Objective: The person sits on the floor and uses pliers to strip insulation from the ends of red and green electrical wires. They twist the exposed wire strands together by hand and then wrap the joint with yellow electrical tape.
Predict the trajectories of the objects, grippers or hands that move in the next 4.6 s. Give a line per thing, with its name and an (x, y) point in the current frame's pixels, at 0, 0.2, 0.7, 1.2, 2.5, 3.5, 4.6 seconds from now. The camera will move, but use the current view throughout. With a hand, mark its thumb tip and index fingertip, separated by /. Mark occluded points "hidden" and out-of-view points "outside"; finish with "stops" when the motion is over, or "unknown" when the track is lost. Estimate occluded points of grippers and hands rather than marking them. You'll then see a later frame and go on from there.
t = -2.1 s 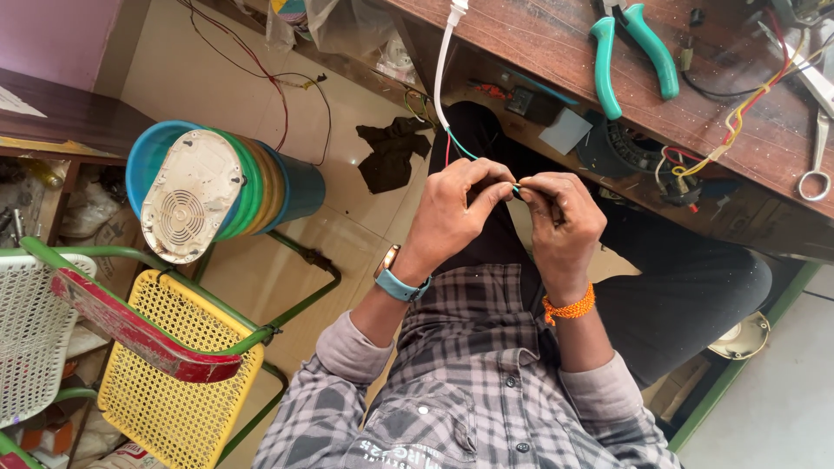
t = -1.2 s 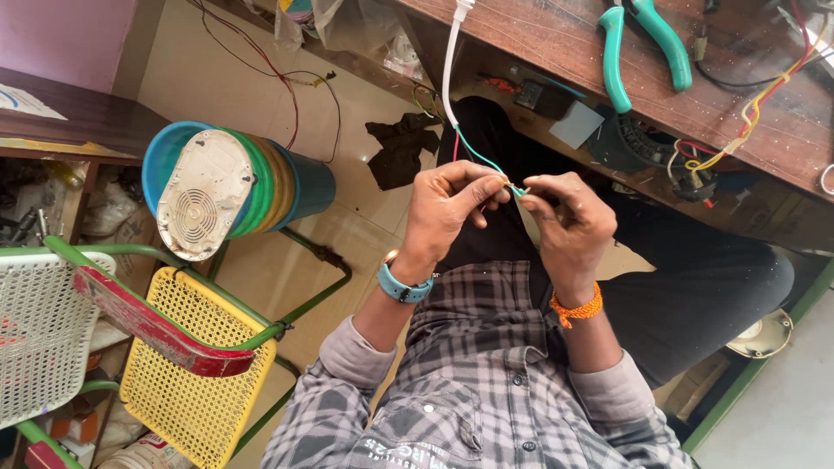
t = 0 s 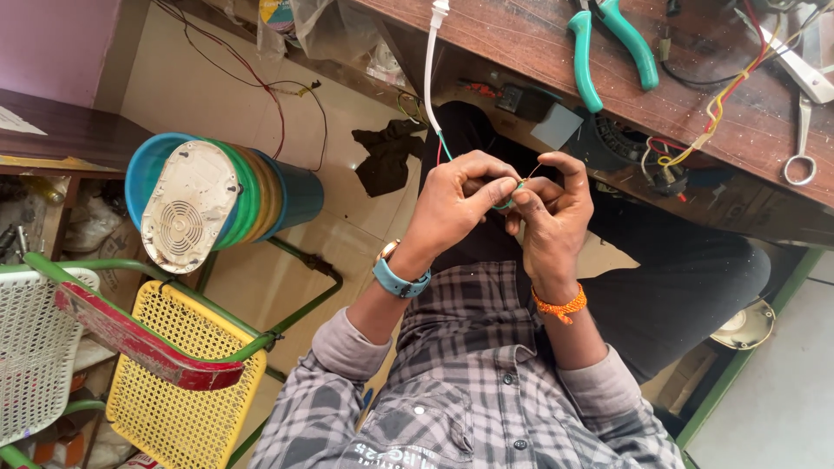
left hand: (509, 182)/(512, 178) (506, 189)/(511, 186) (518, 204)/(519, 189) (515, 204)/(531, 190) (540, 210)/(545, 203) (540, 218)/(548, 209) (547, 227)/(548, 215)
right hand: (522, 190)/(543, 158) (524, 195)/(540, 166) (531, 194)/(533, 192) (620, 170)/(614, 172) (567, 219)/(572, 200) (564, 227)/(571, 208) (563, 230)/(567, 218)

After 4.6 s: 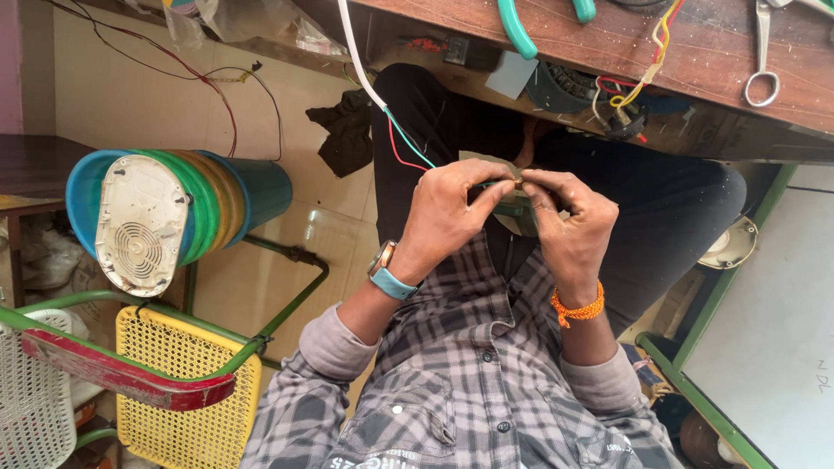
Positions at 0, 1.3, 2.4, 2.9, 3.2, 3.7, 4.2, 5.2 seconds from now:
left hand: (508, 186)/(507, 173) (502, 182)/(509, 175) (505, 184)/(515, 182) (502, 186)/(512, 182) (500, 183)/(507, 176) (496, 176)/(508, 171) (505, 177)/(505, 117) (510, 189)/(506, 171)
right hand: (527, 186)/(529, 172) (536, 181)/(546, 169) (531, 175)/(530, 173) (515, 184)/(519, 175) (505, 183)/(517, 165) (508, 180)/(521, 166) (516, 181)/(527, 167) (515, 174)/(526, 174)

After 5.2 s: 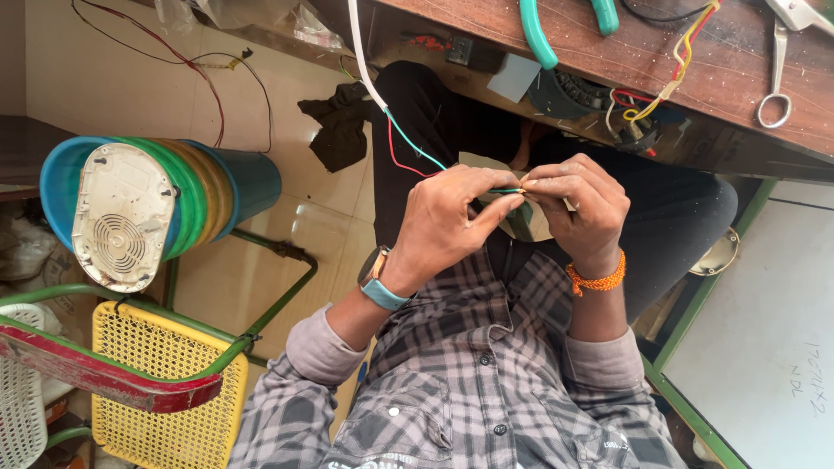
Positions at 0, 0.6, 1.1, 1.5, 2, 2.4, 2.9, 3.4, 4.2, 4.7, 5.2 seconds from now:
white power cord with red and green wires: (386, 109) (386, 109) (382, 109) (378, 113) (385, 110) (379, 106) (369, 108) (368, 106) (371, 107) (364, 104) (362, 102)
left hand: (516, 197)/(513, 179) (508, 199)/(507, 181) (506, 194)/(501, 182) (492, 197)/(507, 181) (486, 173)/(493, 171) (460, 161)/(469, 155) (464, 186)/(460, 154) (477, 185)/(483, 161) (474, 186)/(476, 175) (485, 188)/(491, 181) (461, 154)/(465, 148)
right hand: (519, 182)/(532, 182) (517, 186)/(527, 186) (506, 196)/(521, 184) (530, 195)/(516, 209) (525, 181)/(511, 187) (504, 162)/(497, 164) (486, 174)/(479, 179) (499, 174)/(492, 177) (493, 184)/(489, 187) (498, 188)/(511, 181) (503, 191)/(528, 158)

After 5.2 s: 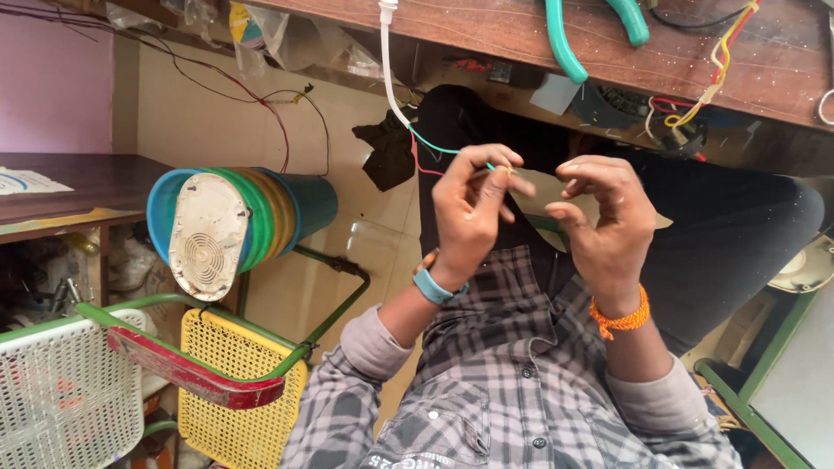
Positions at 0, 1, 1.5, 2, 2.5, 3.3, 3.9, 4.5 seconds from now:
white power cord with red and green wires: (409, 126) (409, 128) (426, 131) (432, 132) (433, 131) (438, 132) (458, 134) (428, 134)
left hand: (503, 169)/(507, 163) (524, 190)/(520, 185) (535, 201)/(541, 192) (545, 215)/(552, 206) (548, 215)/(555, 206) (537, 217)/(540, 206) (537, 221)/(541, 234) (522, 214)/(537, 201)
right hand: (545, 203)/(569, 170) (534, 207)/(532, 215) (579, 197)/(565, 190) (568, 192)/(577, 199) (557, 210)/(570, 205) (558, 209)/(552, 206) (551, 223)/(556, 227) (553, 206)/(545, 204)

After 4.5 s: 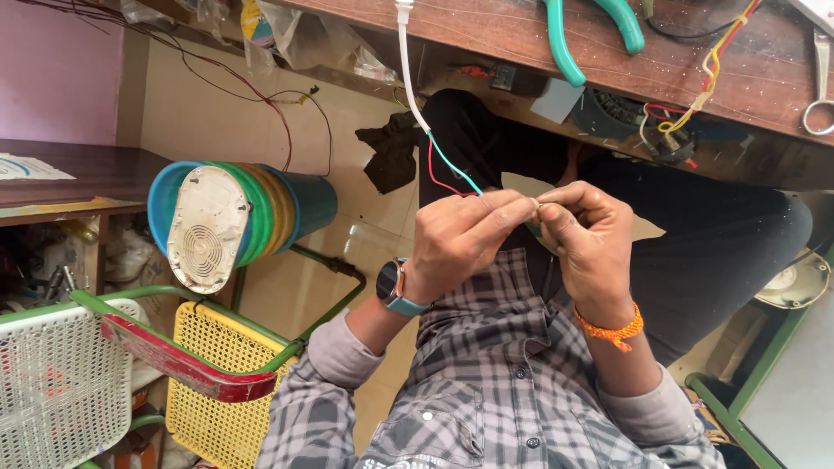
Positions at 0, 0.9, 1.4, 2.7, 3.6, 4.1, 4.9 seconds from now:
left hand: (518, 212)/(532, 199) (491, 210)/(512, 191) (500, 200)/(515, 188) (512, 205)/(522, 207) (525, 197)/(521, 186) (518, 202)/(518, 203) (505, 206)/(502, 200)
right hand: (548, 206)/(541, 205) (530, 198)/(522, 200) (526, 216)/(524, 221) (536, 211)/(539, 204) (538, 189)/(546, 191) (524, 200)/(536, 204) (507, 206)/(521, 201)

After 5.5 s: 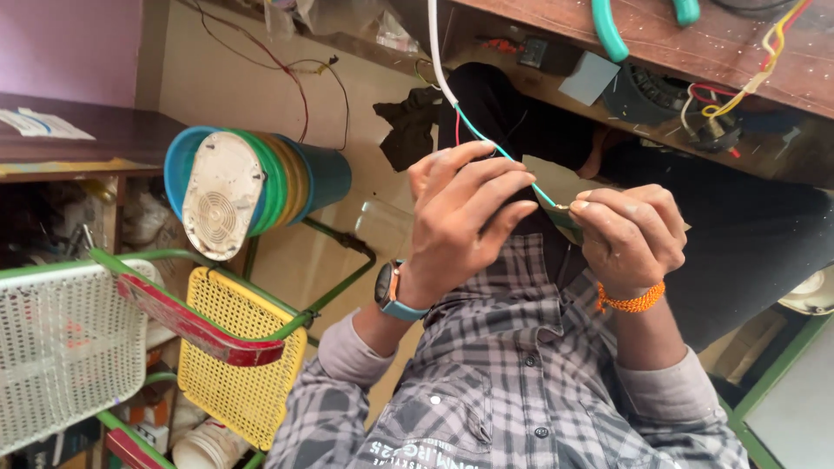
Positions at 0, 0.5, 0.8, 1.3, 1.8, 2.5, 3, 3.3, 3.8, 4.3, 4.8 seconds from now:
white power cord with red and green wires: (456, 106) (452, 105) (453, 105) (452, 106) (446, 105) (439, 103) (452, 105) (439, 102) stops
left hand: (529, 203)/(522, 177) (547, 209)/(542, 196) (549, 208)/(546, 198) (543, 214)/(541, 203) (528, 205)/(525, 193) (543, 206)/(534, 192) (535, 226)/(534, 213) (544, 197)/(536, 181) (537, 200)/(544, 187) (546, 200)/(542, 186) (532, 181)/(539, 190)
right hand: (567, 195)/(582, 200) (543, 216)/(561, 205) (546, 216)/(565, 210) (550, 216)/(561, 211) (545, 196)/(550, 170) (565, 180)/(557, 184) (554, 219)/(554, 210) (555, 190)/(570, 183) (561, 193)/(569, 178) (557, 197)/(567, 186) (557, 191)/(576, 166)

